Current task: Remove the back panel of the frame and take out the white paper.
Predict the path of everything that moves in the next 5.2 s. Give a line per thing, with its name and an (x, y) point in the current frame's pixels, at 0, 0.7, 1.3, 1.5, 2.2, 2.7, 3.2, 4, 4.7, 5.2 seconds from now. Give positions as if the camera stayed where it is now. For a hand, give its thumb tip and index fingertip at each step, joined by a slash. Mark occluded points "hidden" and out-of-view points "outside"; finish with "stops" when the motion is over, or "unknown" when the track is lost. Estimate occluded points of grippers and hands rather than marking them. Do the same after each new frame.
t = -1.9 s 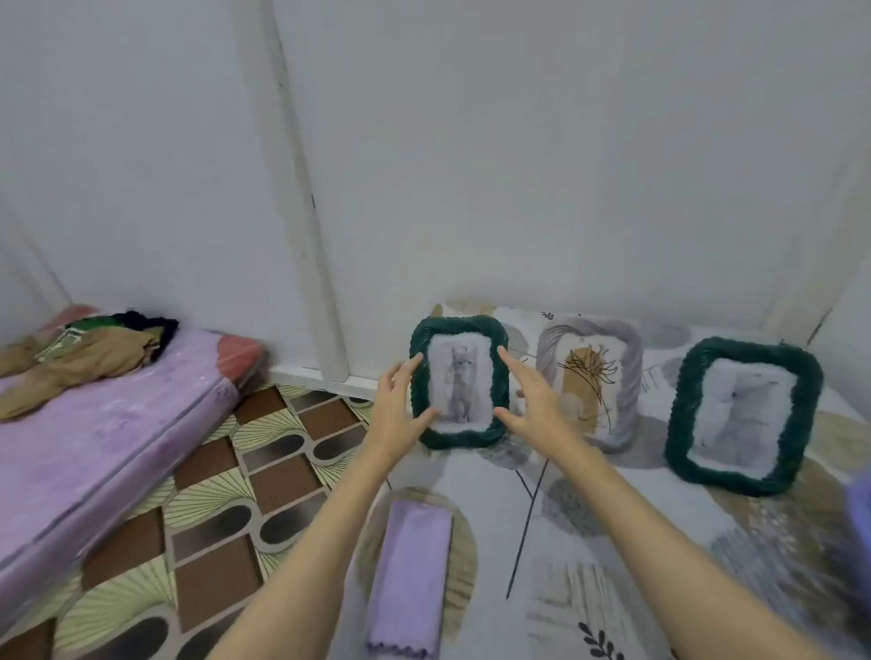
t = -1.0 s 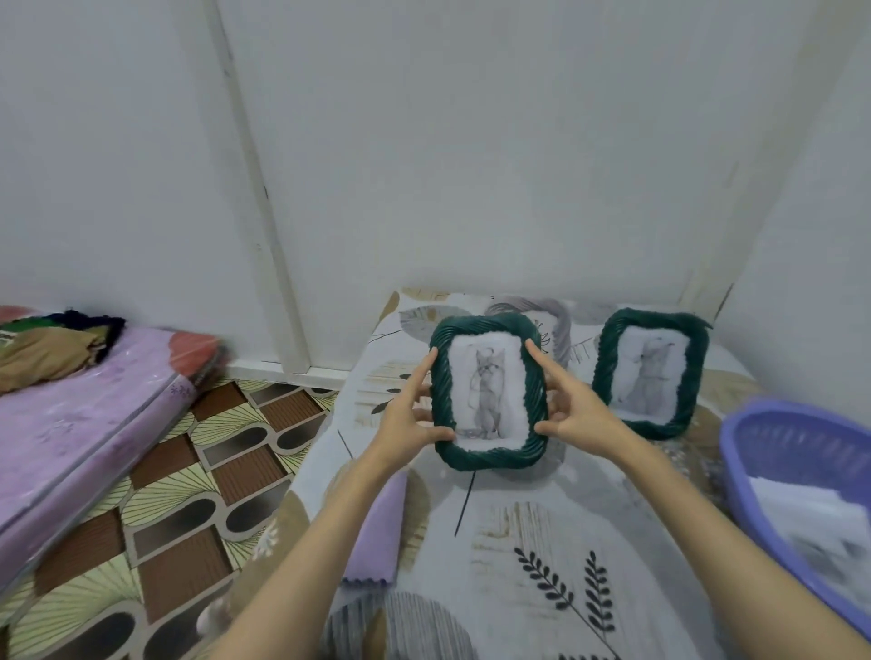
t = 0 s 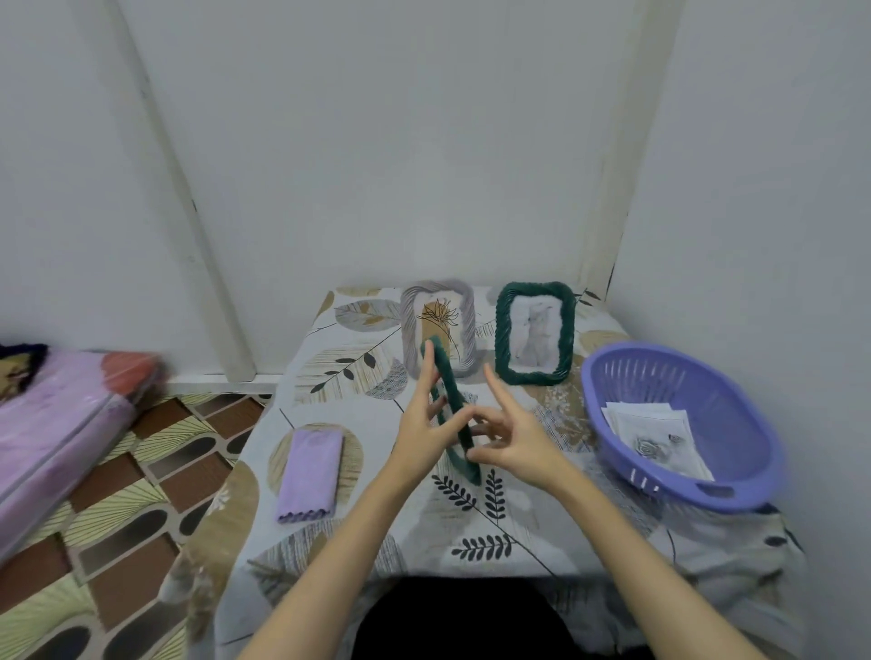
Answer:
green woven picture frame: (453, 411) (471, 432) (467, 487) (467, 485) (463, 477) (467, 477) (467, 477) (467, 477) (466, 471) (457, 443)
brown cardboard back panel: hidden (469, 435) (465, 481) (466, 481) (464, 471) (464, 473) (464, 473) (464, 473) (464, 468) (455, 440)
left hand: (477, 403)/(433, 336) (428, 421)/(425, 357) (423, 471)/(420, 431) (426, 470)/(424, 433) (438, 459)/(425, 424) (442, 455)/(431, 429) (442, 460)/(434, 422) (450, 460)/(436, 421) (478, 512)/(468, 446) (463, 491)/(460, 444)
right hand: (469, 456)/(484, 365) (479, 442)/(483, 385) (477, 486)/(487, 449) (476, 485)/(486, 448) (485, 469)/(494, 433) (478, 453)/(490, 422) (478, 457)/(485, 422) (462, 462)/(482, 416) (496, 528)/(490, 460) (481, 495)/(483, 466)

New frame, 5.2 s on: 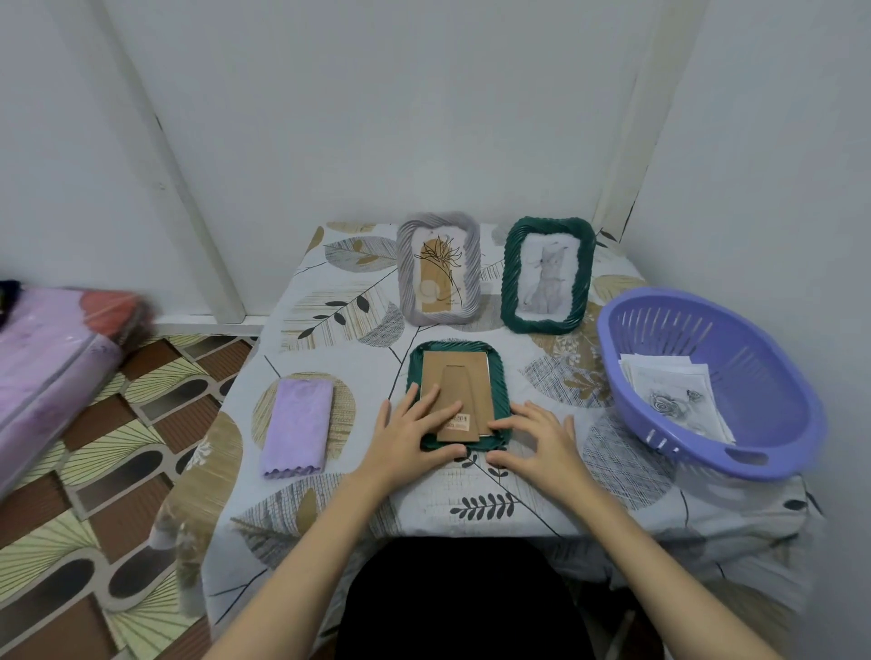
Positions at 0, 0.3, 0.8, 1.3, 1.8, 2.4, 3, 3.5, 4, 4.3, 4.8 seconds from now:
green woven picture frame: (459, 397) (458, 397) (458, 397) (453, 396) (454, 395) (441, 411) (441, 410) (430, 413) stops
brown cardboard back panel: (456, 395) (457, 394) (457, 394) (454, 395) (455, 394) (443, 408) (443, 409) (440, 401) (450, 392) (454, 397) (504, 397)
left hand: (464, 448)/(461, 398) (467, 447)/(464, 402) (467, 448)/(464, 403) (427, 450)/(422, 425) (426, 443)/(427, 427) (417, 466)/(418, 442) (440, 437)/(418, 393) (438, 438)/(419, 384) (442, 426)/(418, 369) (408, 401)/(412, 374) (383, 411)/(406, 382)
right hand: (483, 452)/(486, 422) (483, 452)/(488, 427) (480, 455)/(485, 422) (448, 439)/(446, 409) (447, 443)/(444, 405) (436, 464)/(432, 419) (474, 417)/(473, 381) (463, 414)/(473, 376) (473, 390)/(483, 365) (478, 400)/(486, 383) (535, 393)/(539, 364)

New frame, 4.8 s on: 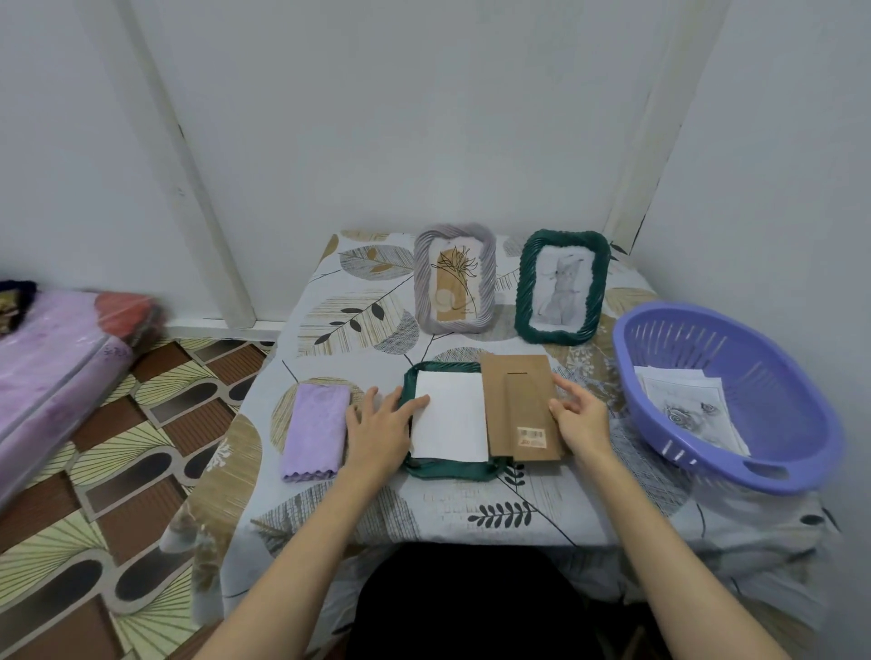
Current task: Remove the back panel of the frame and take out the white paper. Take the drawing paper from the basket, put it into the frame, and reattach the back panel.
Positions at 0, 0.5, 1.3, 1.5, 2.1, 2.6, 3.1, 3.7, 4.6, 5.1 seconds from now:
brown cardboard back panel: (521, 407) (534, 426) (536, 433) stops
white paper with cat sketch: (449, 415) (449, 415) (449, 415) (445, 414) (444, 408) (450, 395) (515, 382) (596, 406) (618, 423) (618, 423)
left hand: (400, 418)/(423, 389) (396, 422)/(418, 392) (429, 414)/(405, 391) (432, 419)/(409, 394) (433, 421)/(409, 385) (435, 415)/(416, 374) (493, 406)/(488, 348) (574, 427)/(566, 367) (604, 421)/(582, 378) (661, 378)/(640, 336)
right hand: (551, 404)/(555, 375) (506, 423)/(543, 395) (461, 412)/(485, 396) (457, 418)/(479, 399) (471, 412)/(478, 404) (481, 399)/(486, 392) (560, 381)/(562, 347) (656, 413)/(649, 368) (642, 422)/(634, 377) (706, 409)/(713, 381)

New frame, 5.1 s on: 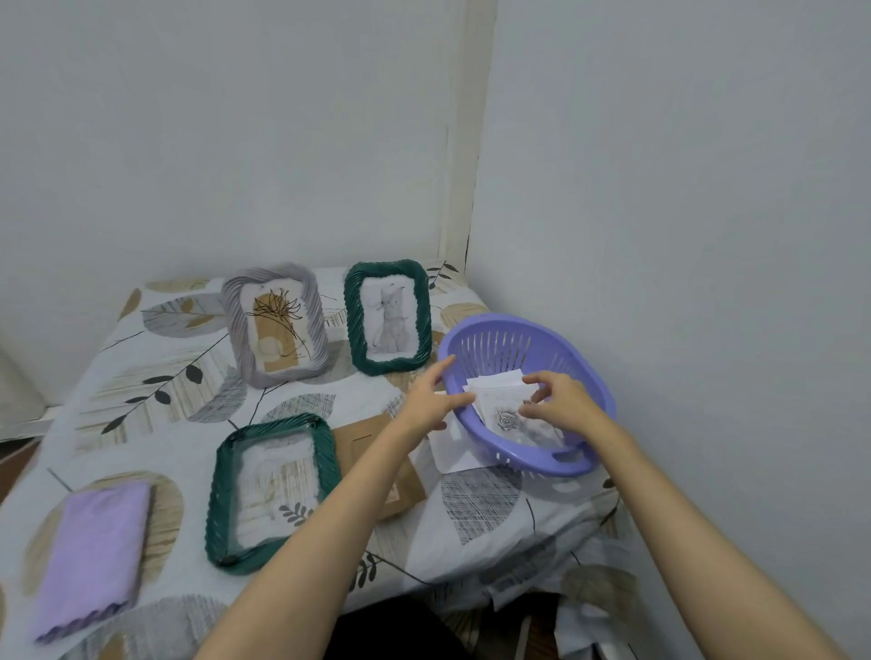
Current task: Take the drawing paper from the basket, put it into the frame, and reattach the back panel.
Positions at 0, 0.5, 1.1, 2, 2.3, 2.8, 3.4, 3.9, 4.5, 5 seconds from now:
paper with rose drawing: (514, 414) (517, 413) (512, 403) (452, 351) (346, 414) (246, 465) (225, 477) (233, 494) (229, 502) (221, 510)
left hand: (476, 390)/(456, 354) (473, 412)/(458, 366) (472, 413)/(455, 367) (432, 378)/(419, 320) (336, 441)/(320, 382) (278, 451)/(251, 387) (240, 474)/(230, 430) (253, 512)/(243, 455) (252, 521)/(246, 464) (249, 526)/(246, 470)
right hand: (519, 409)/(523, 381) (514, 437)/(539, 368) (541, 395)/(537, 375) (482, 353)/(479, 315) (392, 406)/(397, 354) (307, 442)/(298, 398) (295, 474)/(286, 437) (298, 499)/(288, 457) (302, 507)/(299, 460) (306, 507)/(294, 474)

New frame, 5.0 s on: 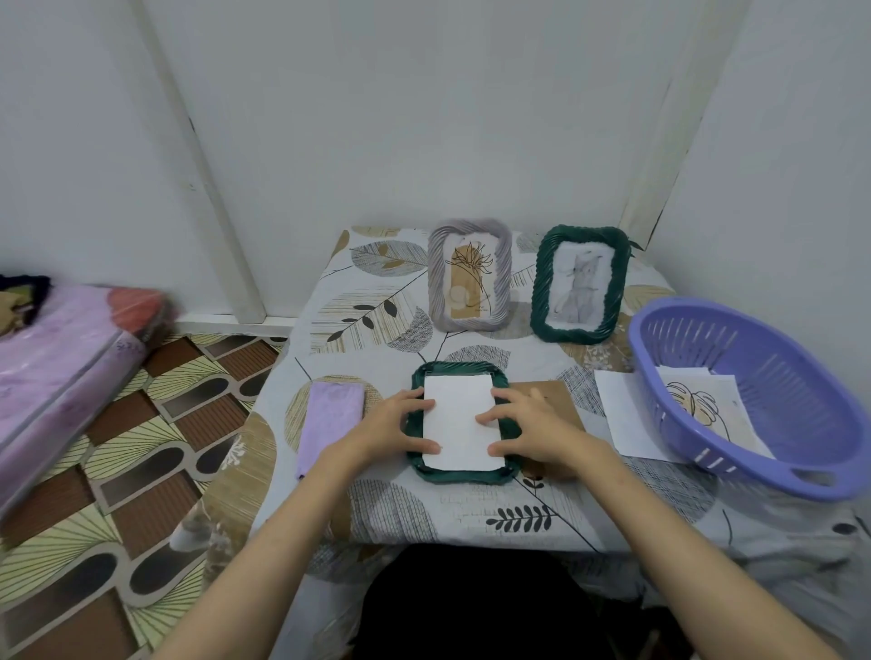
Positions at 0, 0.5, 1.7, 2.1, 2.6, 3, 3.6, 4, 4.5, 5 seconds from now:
brown cardboard back panel: (548, 426) (548, 426) (559, 420) (580, 380) (489, 413) (495, 416) (475, 421) (477, 426) stops
paper with rose drawing: (461, 422) (462, 415) (444, 412) stops
left hand: (438, 446)/(435, 399) (439, 448)/(435, 390) (442, 448)/(436, 390) (445, 449)/(437, 390) (445, 438)/(433, 384) (441, 442)/(437, 389) (444, 442)/(437, 389) (451, 449)/(439, 392) stops
right hand: (486, 445)/(475, 413) (484, 440)/(478, 404) (543, 419)/(570, 378) (570, 371)/(588, 328) (491, 404)/(503, 374) (497, 407)/(508, 373) (477, 404)/(490, 377) (460, 419)/(493, 399) (471, 418)/(499, 395) (460, 415)/(496, 399)

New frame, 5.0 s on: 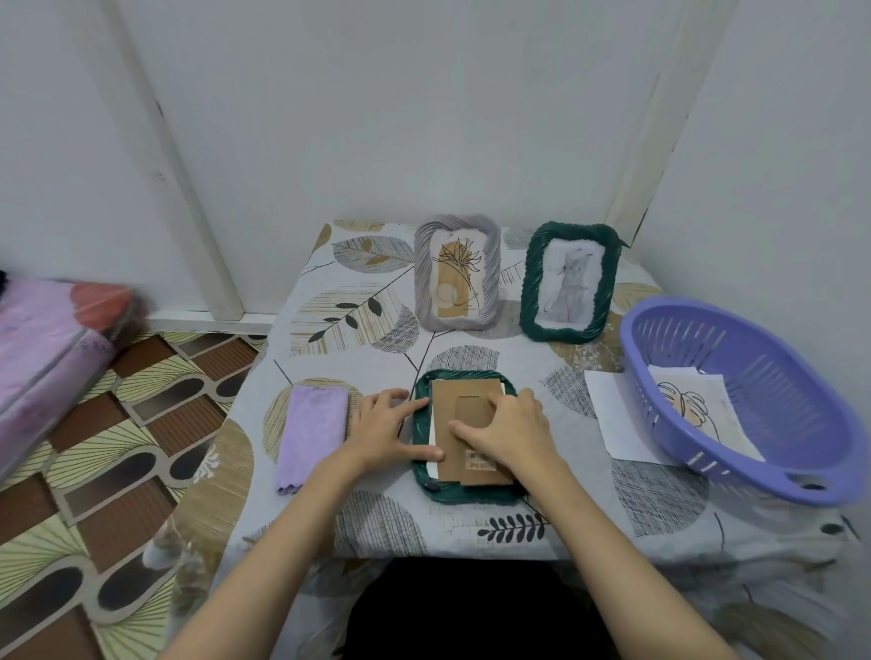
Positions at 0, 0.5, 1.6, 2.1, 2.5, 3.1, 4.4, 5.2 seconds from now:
left hand: (442, 452)/(428, 395) (430, 452)/(425, 422) (442, 416)/(425, 387) (445, 417)/(431, 383) (445, 416)/(434, 380) (442, 474)/(442, 405) (483, 459)/(474, 393) (480, 445)/(454, 371)
right hand: (449, 420)/(486, 403) (532, 446)/(513, 414) (509, 409)/(516, 397) (496, 403)/(501, 384) (496, 402)/(500, 380) (504, 469)/(495, 413) (487, 406)/(491, 375) (482, 421)/(494, 383)

